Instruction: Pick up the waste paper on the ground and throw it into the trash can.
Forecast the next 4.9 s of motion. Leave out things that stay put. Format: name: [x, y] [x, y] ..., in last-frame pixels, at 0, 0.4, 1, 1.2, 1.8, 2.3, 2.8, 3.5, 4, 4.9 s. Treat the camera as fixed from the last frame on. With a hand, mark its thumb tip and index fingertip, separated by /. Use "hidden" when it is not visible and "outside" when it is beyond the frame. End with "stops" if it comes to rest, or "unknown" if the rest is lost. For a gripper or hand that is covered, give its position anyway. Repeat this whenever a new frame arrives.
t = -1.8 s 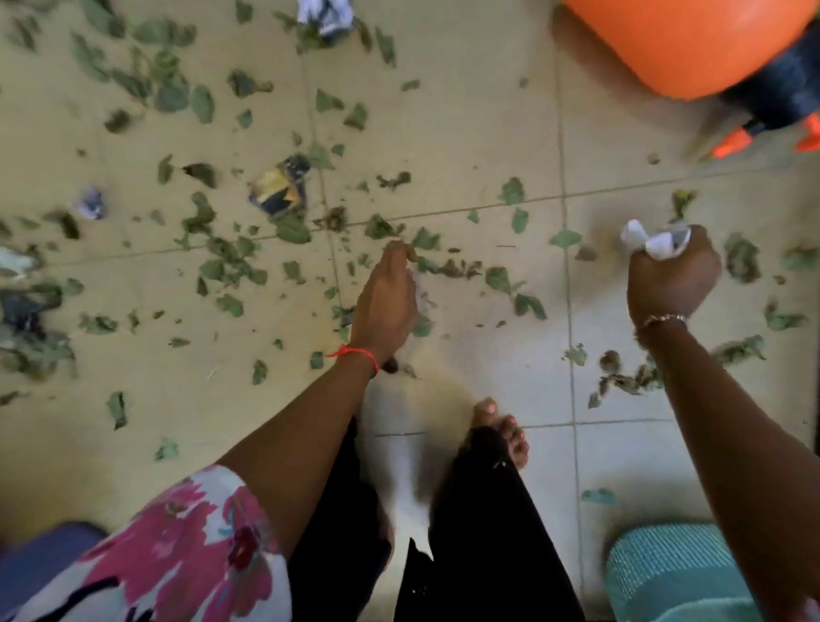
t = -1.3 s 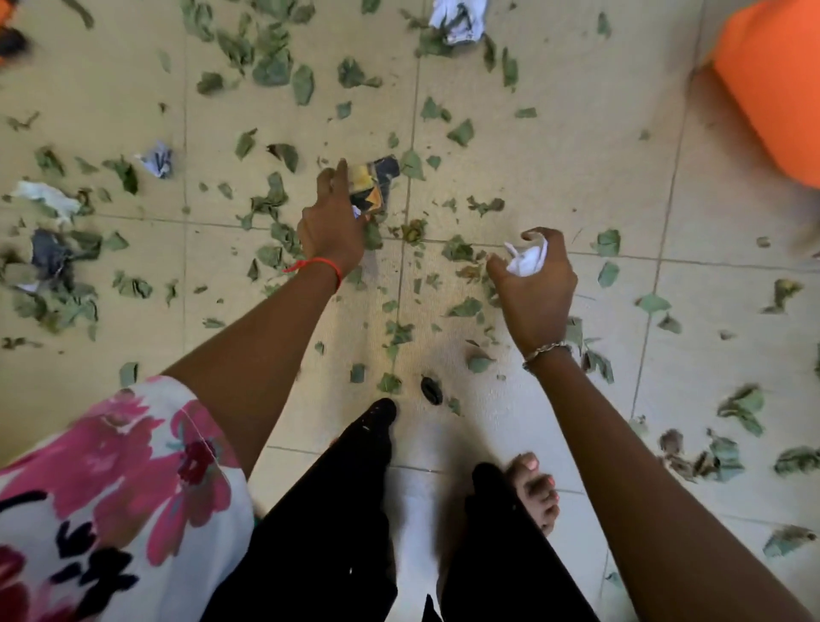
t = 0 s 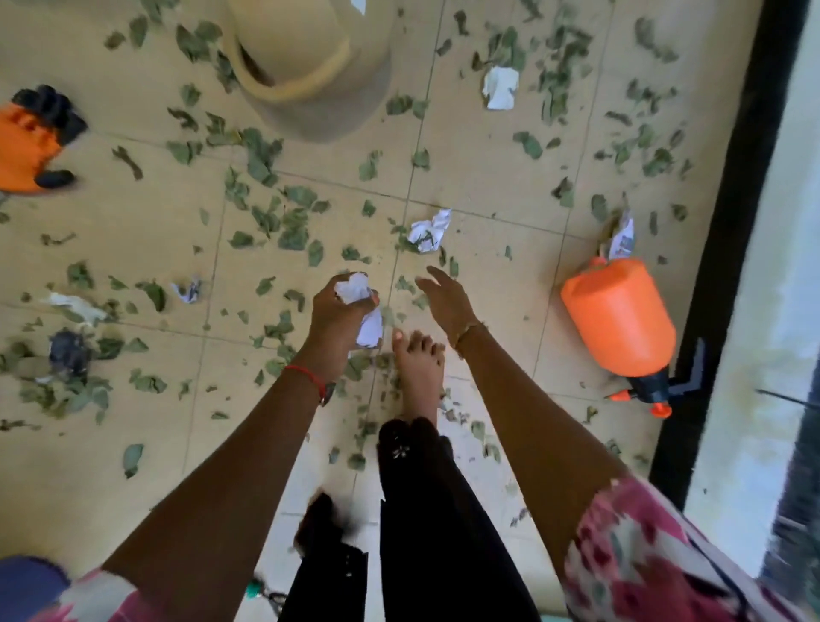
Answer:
crumpled white paper wad: [357, 298] [338, 301] [228, 342] [192, 360] [164, 353] [133, 365] [162, 439] outside outside outside
crumpled printed white paper: [430, 231] [417, 233] [242, 258] [197, 278] [173, 275] [55, 310] [55, 362] outside outside hidden
long white paper scrap: [78, 307] [78, 307] [78, 307] [78, 307] [78, 307] [33, 328] hidden hidden hidden hidden
left hand: [373, 294]/[370, 278] [337, 286]/[328, 268] [144, 363]/[139, 344] [118, 389]/[116, 376] [109, 369]/[86, 352] [65, 396]/[27, 406] [94, 474]/[81, 487] outside outside unknown

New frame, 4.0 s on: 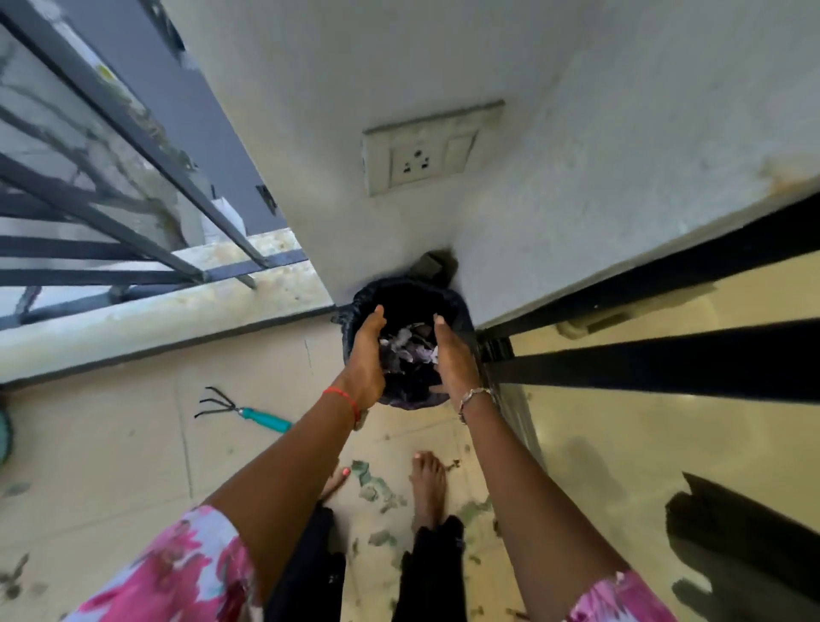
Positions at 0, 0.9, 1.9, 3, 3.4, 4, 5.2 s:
small dark scrap: [169, 562] [169, 562] [169, 562] [176, 554] [224, 457] [376, 357] hidden

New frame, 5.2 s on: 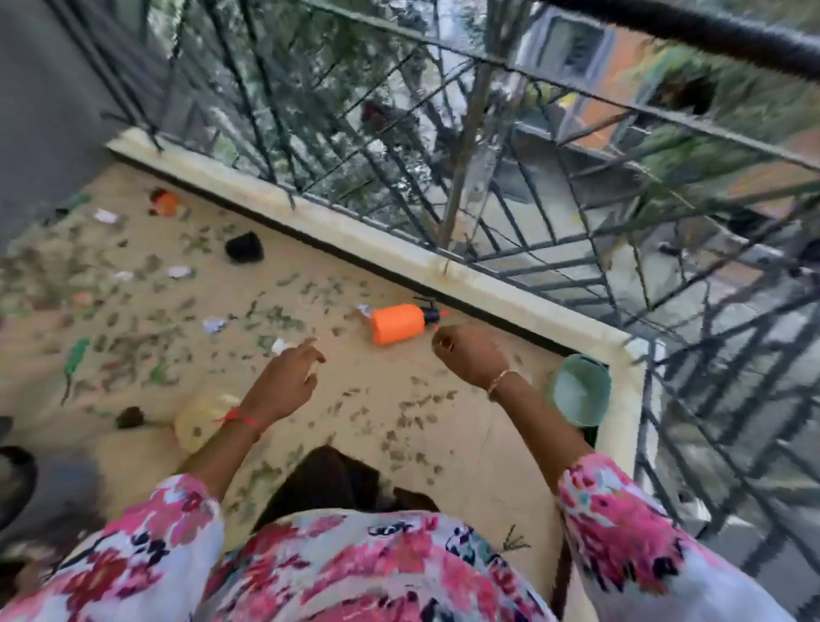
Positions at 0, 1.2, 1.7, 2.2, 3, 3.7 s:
crumpled white paper bunch: [365, 310] [365, 310] [360, 305] [346, 304] [210, 314] [219, 301]
square white paper scrap: [281, 346] [281, 346] [281, 346] [259, 340] [214, 326] hidden
left hand: [309, 375]/[320, 360] [266, 301]/[272, 298] [282, 368]/[283, 354] [282, 351]/[283, 355] [203, 319]/[210, 317] [165, 352]/[177, 353]
right hand: [440, 343]/[438, 346] [320, 272]/[327, 272] [349, 316]/[362, 304] [344, 302]/[349, 302] [213, 311]/[211, 311] [196, 299]/[197, 299]

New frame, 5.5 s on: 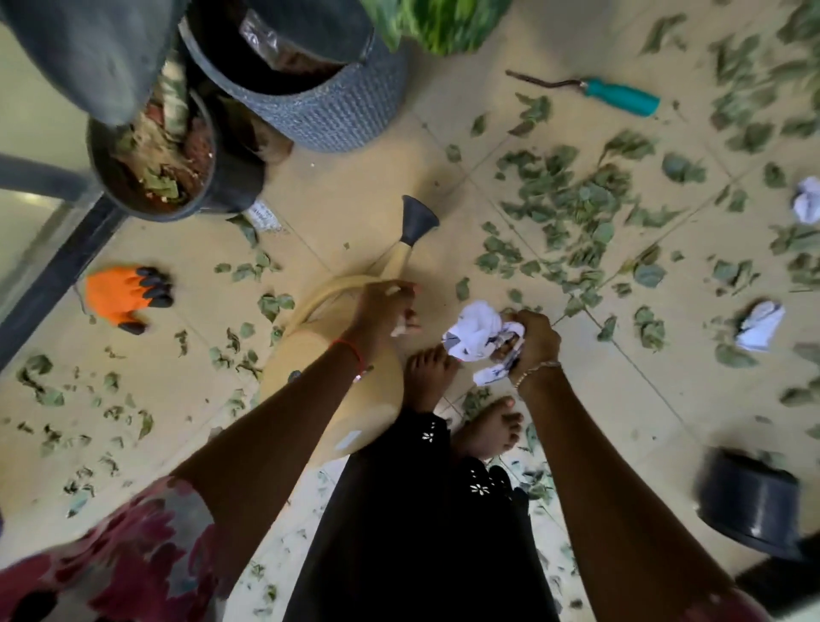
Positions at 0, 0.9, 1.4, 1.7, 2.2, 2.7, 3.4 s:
crumpled white paper bunch: [497, 363] [670, 285] [754, 247] outside [774, 215] [731, 226] [808, 129]
folded white paper piece: [760, 326] [760, 326] [760, 326] [761, 319] [767, 313] [813, 251] outside

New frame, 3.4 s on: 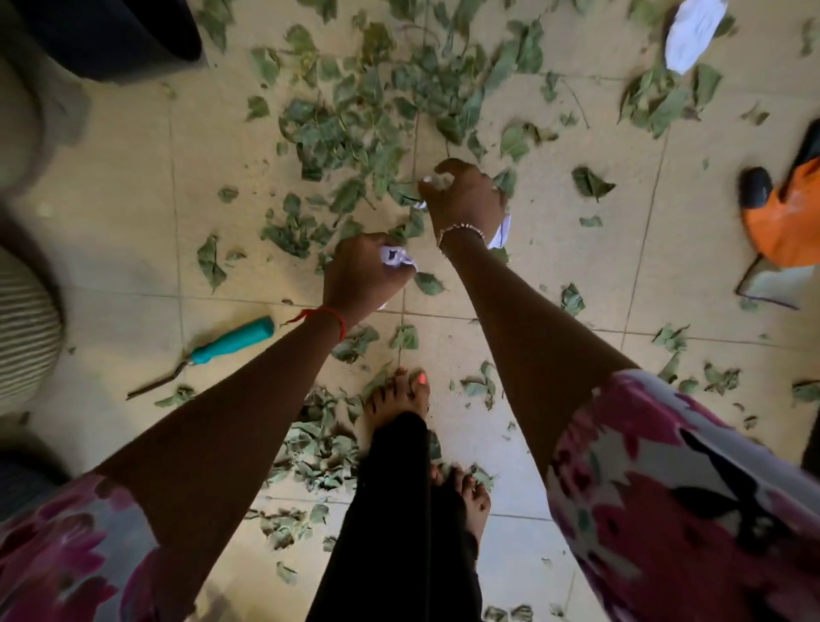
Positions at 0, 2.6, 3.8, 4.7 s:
crumpled white paper bunch: [397, 259] outside hidden hidden
folded white paper piece: [500, 231] outside hidden hidden
left hand: [412, 266]/[404, 268] [387, 133]/[366, 149] unknown
right hand: [428, 175]/[440, 164] outside unknown

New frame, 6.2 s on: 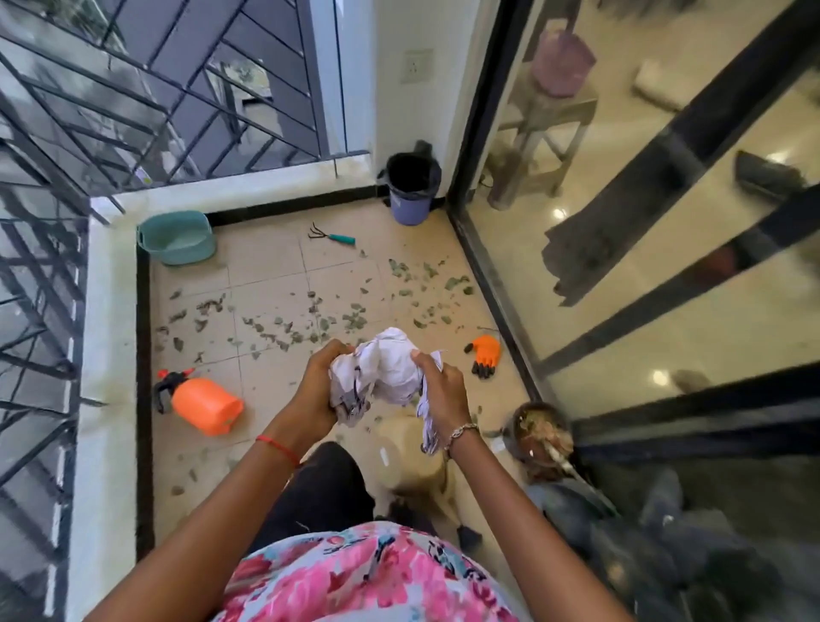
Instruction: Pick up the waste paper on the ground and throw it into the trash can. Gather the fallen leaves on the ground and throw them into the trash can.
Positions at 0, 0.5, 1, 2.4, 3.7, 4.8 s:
crumpled white paper bunch: [382, 372] [332, 195] [357, 112] [409, 152] hidden hidden
folded white paper piece: [427, 413] [362, 238] [377, 149] hidden hidden hidden
large crumpled white paper: [392, 355] [342, 195] [367, 117] [410, 150] hidden hidden
left hand: [348, 353]/[362, 375] [318, 190]/[319, 208] [348, 117]/[353, 129] [386, 160]/[388, 170] [268, 261]/[231, 292] outside
right hand: [413, 354]/[432, 382] [358, 203]/[372, 215] [383, 126]/[384, 128] [400, 163]/[401, 173] [251, 229]/[224, 247] outside

